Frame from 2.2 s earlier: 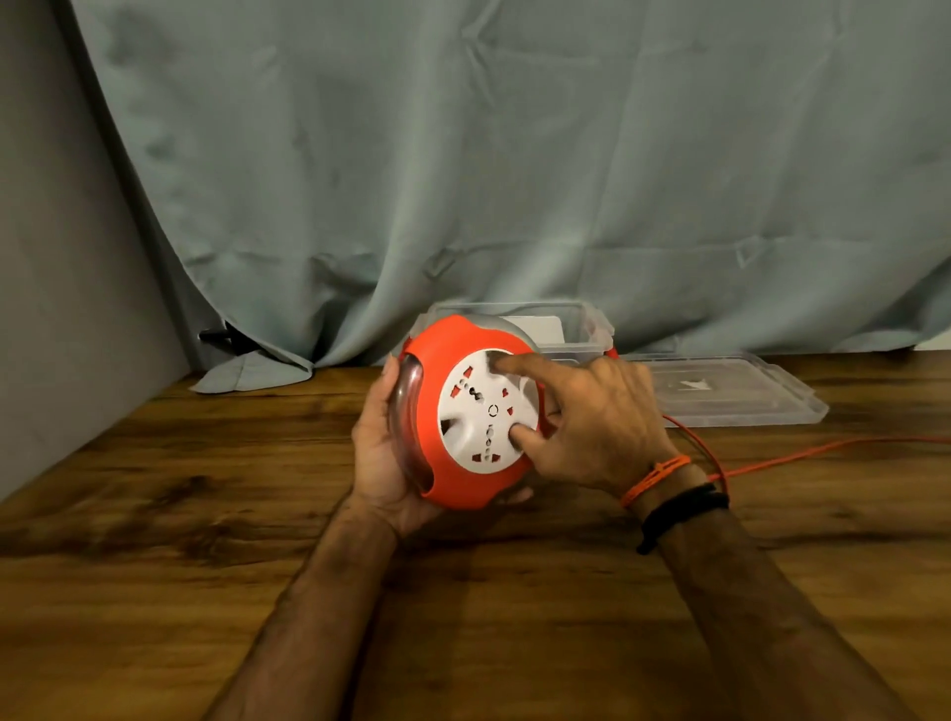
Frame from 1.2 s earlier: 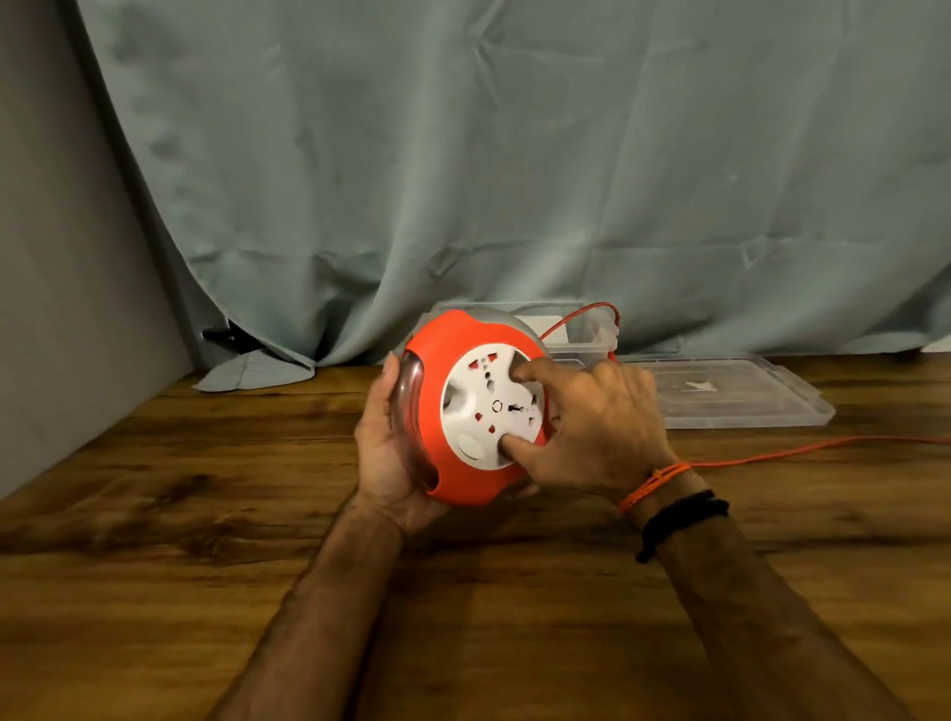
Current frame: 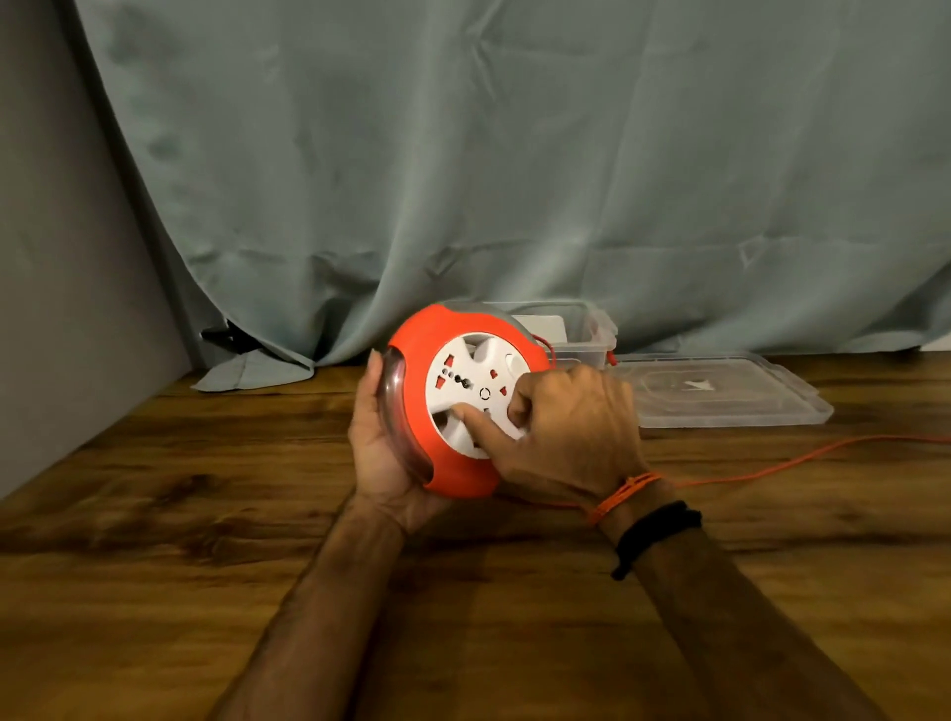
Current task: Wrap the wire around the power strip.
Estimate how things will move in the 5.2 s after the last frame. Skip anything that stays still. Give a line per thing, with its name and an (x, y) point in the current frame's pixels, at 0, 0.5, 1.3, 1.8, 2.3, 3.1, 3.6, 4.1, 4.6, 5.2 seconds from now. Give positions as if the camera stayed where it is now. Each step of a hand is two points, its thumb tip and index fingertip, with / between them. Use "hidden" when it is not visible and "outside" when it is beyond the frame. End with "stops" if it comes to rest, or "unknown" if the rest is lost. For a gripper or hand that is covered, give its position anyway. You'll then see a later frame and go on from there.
left hand: (389, 354)/(484, 347) (411, 355)/(504, 357) (399, 355)/(495, 356) (407, 352)/(488, 347) (402, 356)/(497, 361) (394, 351)/(485, 343) (422, 354)/(516, 362) (401, 352)/(485, 343) (417, 358)/(512, 365) (409, 356)/(491, 342)
right hand: (454, 406)/(516, 418) (520, 426)/(497, 352) (511, 405)/(499, 352) (472, 436)/(523, 396) (514, 408)/(498, 360) (459, 409)/(518, 408) (531, 421)/(503, 355) (455, 414)/(519, 410) (518, 418)/(488, 348) (461, 405)/(536, 432)

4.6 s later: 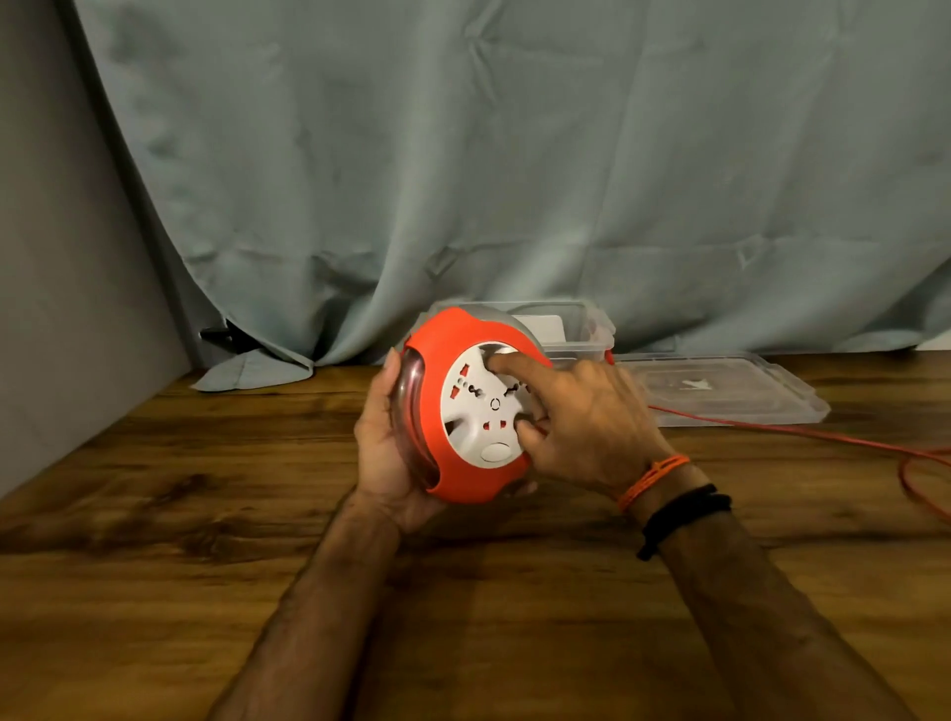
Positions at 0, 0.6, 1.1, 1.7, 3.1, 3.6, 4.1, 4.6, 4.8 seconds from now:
left hand: (416, 357)/(511, 364) (408, 355)/(489, 341) (405, 352)/(495, 347) (402, 354)/(479, 338) (401, 352)/(490, 340) (426, 357)/(515, 357) (405, 354)/(492, 346) (432, 359)/(528, 367) (422, 360)/(499, 357)
right hand: (517, 417)/(486, 348) (460, 404)/(535, 431) (513, 420)/(495, 346) (457, 399)/(530, 425) (502, 406)/(523, 384) (529, 434)/(528, 360) (476, 419)/(525, 412) (539, 430)/(519, 355) (495, 445)/(533, 385)

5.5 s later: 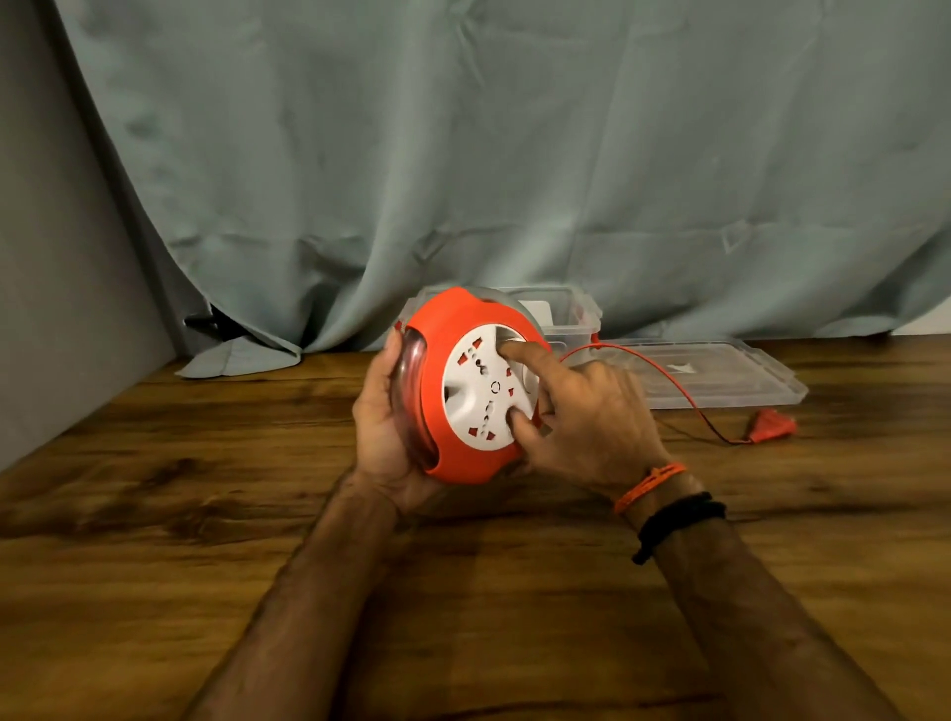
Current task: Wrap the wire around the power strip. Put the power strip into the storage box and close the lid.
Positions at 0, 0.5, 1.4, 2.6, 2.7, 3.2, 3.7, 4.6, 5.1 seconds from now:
left hand: (407, 337)/(495, 336) (413, 344)/(492, 340) (416, 334)/(518, 340) (418, 338)/(512, 340) (421, 339)/(505, 338) (413, 339)/(495, 330) (409, 338)/(491, 332) (389, 338)/(486, 330) (389, 344)/(461, 357)
right hand: (508, 410)/(501, 337) (463, 412)/(523, 407) (505, 420)/(517, 349) (511, 410)/(504, 336) (514, 413)/(510, 338) (516, 407)/(513, 330) (512, 404)/(502, 325) (547, 340)/(529, 326) (536, 363)/(524, 355)

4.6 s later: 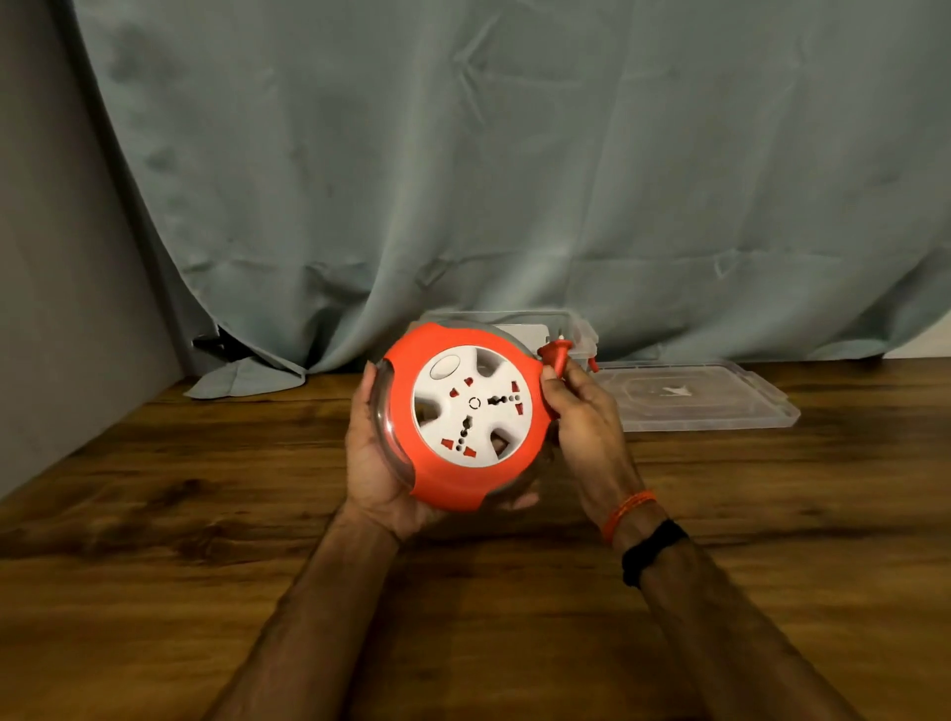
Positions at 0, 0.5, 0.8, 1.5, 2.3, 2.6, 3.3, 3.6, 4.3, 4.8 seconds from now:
orange and white round power strip reel: (467, 412) (464, 420) (443, 454) (252, 529) (240, 532) stops
clear plastic storage box with red latches: (535, 337) (535, 337) (535, 337) (535, 337) (535, 337) (535, 337) (503, 342) (508, 337) (596, 511) (589, 542)
left hand: (393, 364)/(486, 357) (392, 370)/(462, 382) (381, 433)/(401, 423) (181, 528)/(166, 520) (272, 425)/(244, 416) (408, 368)/(384, 361) (449, 334)/(411, 340) (449, 328)/(414, 334) (479, 439)/(417, 433) (442, 431)/(402, 437)
right hand: (544, 367)/(527, 352) (534, 387)/(522, 381) (509, 406)/(497, 409) (314, 489)/(334, 473) (392, 433)/(415, 413) (534, 376)/(545, 358) (567, 329)/(568, 335) (585, 331)/(573, 326) (707, 435)/(694, 420) (696, 426)/(726, 374)

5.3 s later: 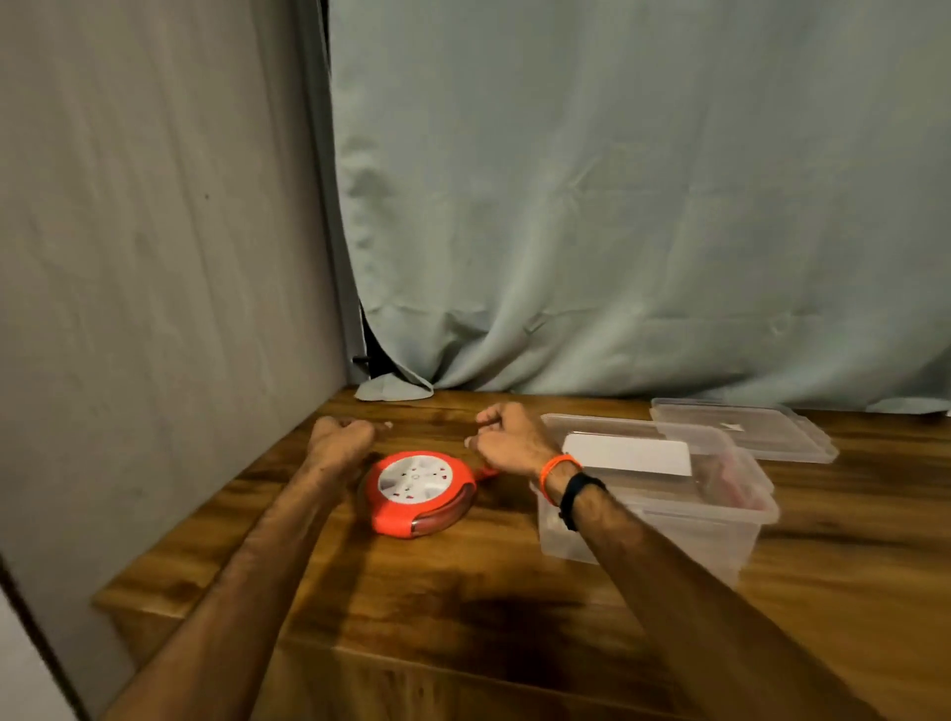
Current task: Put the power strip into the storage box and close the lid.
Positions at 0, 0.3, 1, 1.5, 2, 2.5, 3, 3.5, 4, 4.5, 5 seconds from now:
orange and white round power strip reel: (418, 489) (417, 490) (408, 422) (572, 378) (610, 450) (610, 495) stops
clear plastic box lid: (741, 430) (741, 430) (741, 430) (741, 430) (741, 430) (741, 430) (741, 430) (741, 430) (738, 427) (727, 394) (648, 374)
left hand: (393, 423)/(371, 426) (376, 476)/(365, 478) (378, 418)/(362, 409) (545, 369)/(522, 354) (552, 417)/(547, 429) (542, 420)/(547, 440) (548, 417)/(538, 425) (677, 378)/(662, 388) (692, 406)/(670, 405) (674, 372)/(660, 371) (551, 374)/(553, 357)
right hand: (467, 440)/(472, 425) (432, 476)/(456, 476) (426, 391)/(462, 371) (596, 351)/(630, 326) (640, 432)/(666, 413) (657, 493)/(644, 480) (669, 459)/(683, 457) (791, 403)/(803, 394) (806, 420)/(820, 420) (816, 386)/(820, 381) (764, 397)/(745, 374)

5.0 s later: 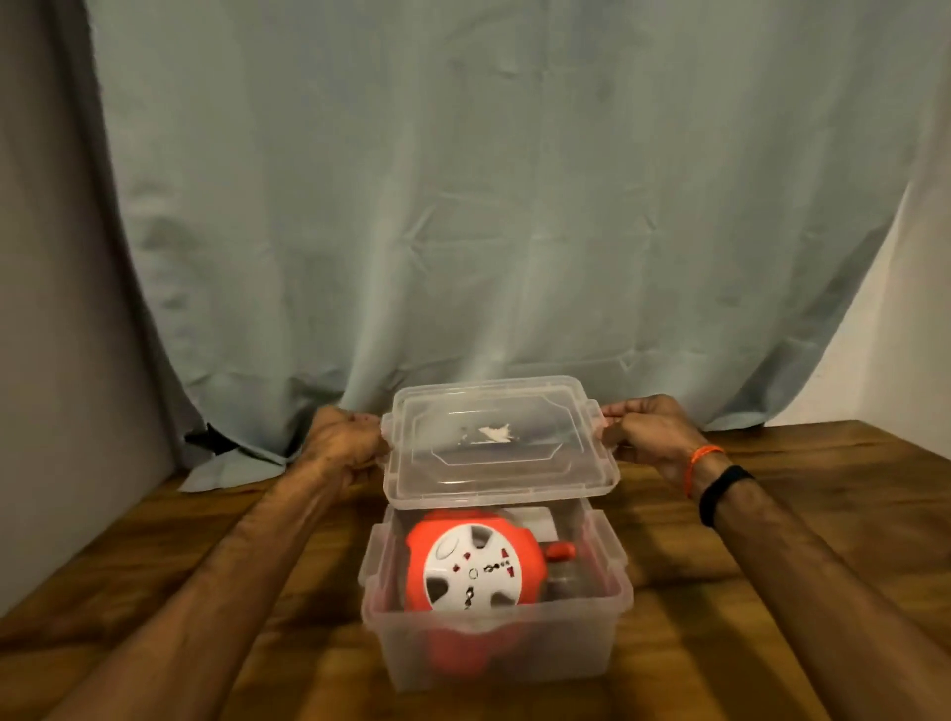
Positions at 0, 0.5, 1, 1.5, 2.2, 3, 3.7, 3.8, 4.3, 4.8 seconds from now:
clear plastic box lid: (496, 440) (484, 444) (495, 520) (494, 542) (494, 544) stops
left hand: (393, 452)/(393, 432) (354, 458)/(344, 449) (387, 523)/(376, 520) (384, 546)/(377, 525) (388, 558)/(392, 554) (385, 541)/(363, 514) (382, 536)/(370, 510) (381, 538)/(369, 512) (392, 538)/(378, 522) (480, 598)/(483, 541)
right hand: (608, 451)/(589, 428) (601, 448)/(595, 425) (587, 495)/(585, 478) (585, 524)/(591, 495) (586, 541)/(576, 541) (584, 528)/(596, 525) (598, 517)/(601, 502) (598, 517)/(602, 500) (589, 518)/(601, 517) (509, 612)/(498, 543)

